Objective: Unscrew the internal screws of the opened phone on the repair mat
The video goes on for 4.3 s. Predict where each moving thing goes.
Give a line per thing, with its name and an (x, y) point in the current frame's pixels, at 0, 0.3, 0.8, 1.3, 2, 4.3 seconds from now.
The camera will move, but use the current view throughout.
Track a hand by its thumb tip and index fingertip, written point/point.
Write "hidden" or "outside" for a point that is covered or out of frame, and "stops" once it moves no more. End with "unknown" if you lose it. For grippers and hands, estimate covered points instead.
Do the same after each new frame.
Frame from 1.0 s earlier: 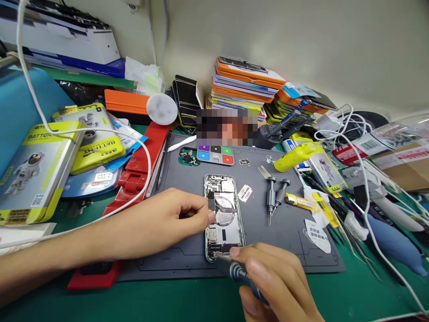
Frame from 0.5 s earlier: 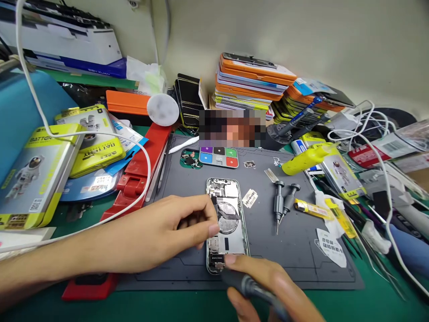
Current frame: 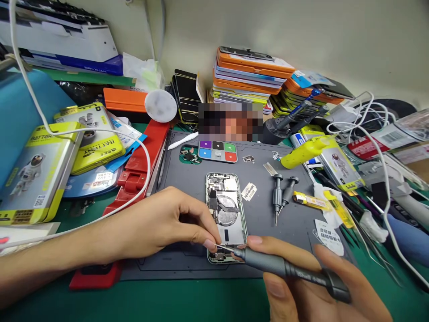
gray precision screwdriver: (284, 267) (280, 261) (283, 257) (281, 258) (284, 253) hidden
left hand: (220, 243)/(224, 248) (219, 243)/(223, 250) (219, 242)/(222, 248) (222, 240)/(224, 248) (222, 243)/(222, 251) (232, 248)/(225, 245)
right hand: (259, 263)/(304, 237) (265, 258)/(287, 238) (263, 256)/(309, 241) (264, 259)/(305, 238) (265, 256)/(308, 234) unknown

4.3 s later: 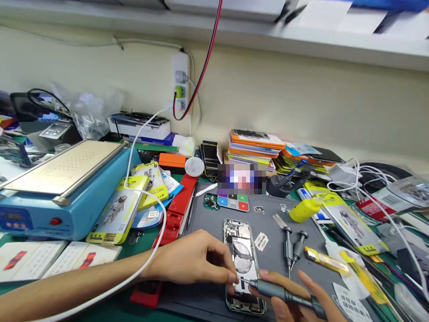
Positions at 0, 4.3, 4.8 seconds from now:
left hand: (244, 284)/(239, 286) (240, 293)/(243, 298) (241, 291)/(243, 300)

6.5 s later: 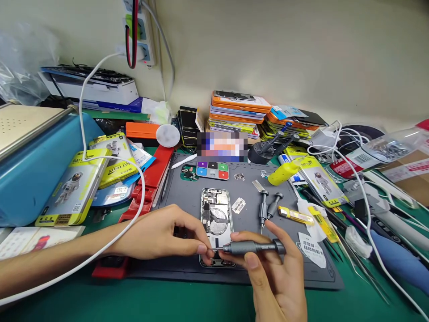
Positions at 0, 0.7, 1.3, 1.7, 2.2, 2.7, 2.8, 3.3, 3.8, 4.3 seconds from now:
left hand: (212, 253)/(214, 261) (209, 259)/(217, 265) (209, 257)/(216, 265) (209, 256)/(216, 264) (209, 260)/(217, 264) (209, 260)/(217, 266) (209, 261)/(217, 266) (208, 263)/(218, 268) stops

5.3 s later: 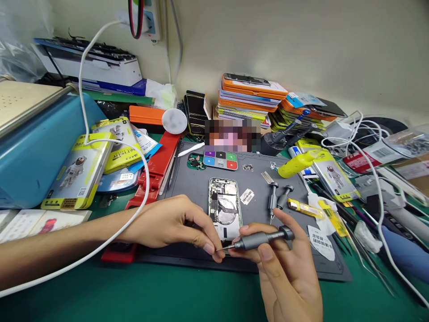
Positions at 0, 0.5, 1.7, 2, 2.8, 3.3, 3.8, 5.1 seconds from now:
gray precision screwdriver: (260, 239) (276, 253) (235, 253) (228, 263) (232, 256) (233, 258) (232, 256) (234, 254)
left hand: (221, 254)/(228, 260) (222, 212)/(222, 225) (217, 211)/(192, 230) (216, 211)/(193, 231) (216, 223)/(197, 234) (219, 215)/(195, 234) (220, 216)/(196, 233) (218, 216)/(193, 226)
right hand: (268, 236)/(275, 210) (261, 250)/(309, 239) (227, 265)/(247, 243) (236, 286)/(237, 262) (247, 263)/(244, 249) (249, 262)/(245, 246) (243, 260)/(241, 244) (238, 263)/(247, 242)

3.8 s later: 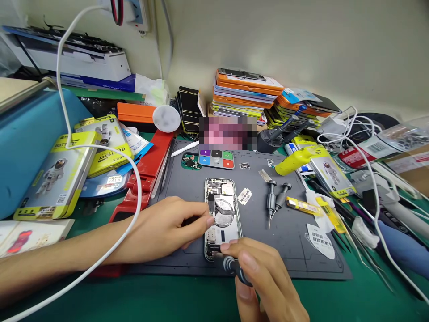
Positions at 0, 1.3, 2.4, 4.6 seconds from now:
gray precision screwdriver: (231, 265) (233, 262) (283, 264) hidden
left hand: (216, 219)/(191, 239) (215, 219)/(188, 232) (219, 235)/(220, 239) (219, 256)/(223, 258)
right hand: (243, 267)/(240, 253) (237, 270)/(247, 251) (262, 258)/(319, 247) unknown

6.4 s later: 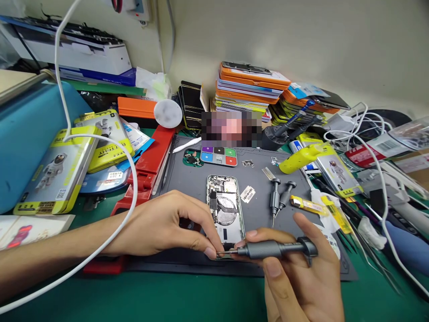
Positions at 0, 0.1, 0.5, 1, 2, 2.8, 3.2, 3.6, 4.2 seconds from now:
gray precision screwdriver: (272, 250) (272, 250) (270, 250) (269, 248) hidden (246, 260) (249, 262) (245, 262) (248, 258)
left hand: (221, 257)/(228, 258) (221, 257)/(227, 257) (220, 259)/(225, 261) (221, 259)/(227, 260) (222, 220)/(217, 231) (223, 222)/(214, 234) (221, 222)/(214, 235) (222, 221)/(215, 234) (220, 206)/(214, 232)

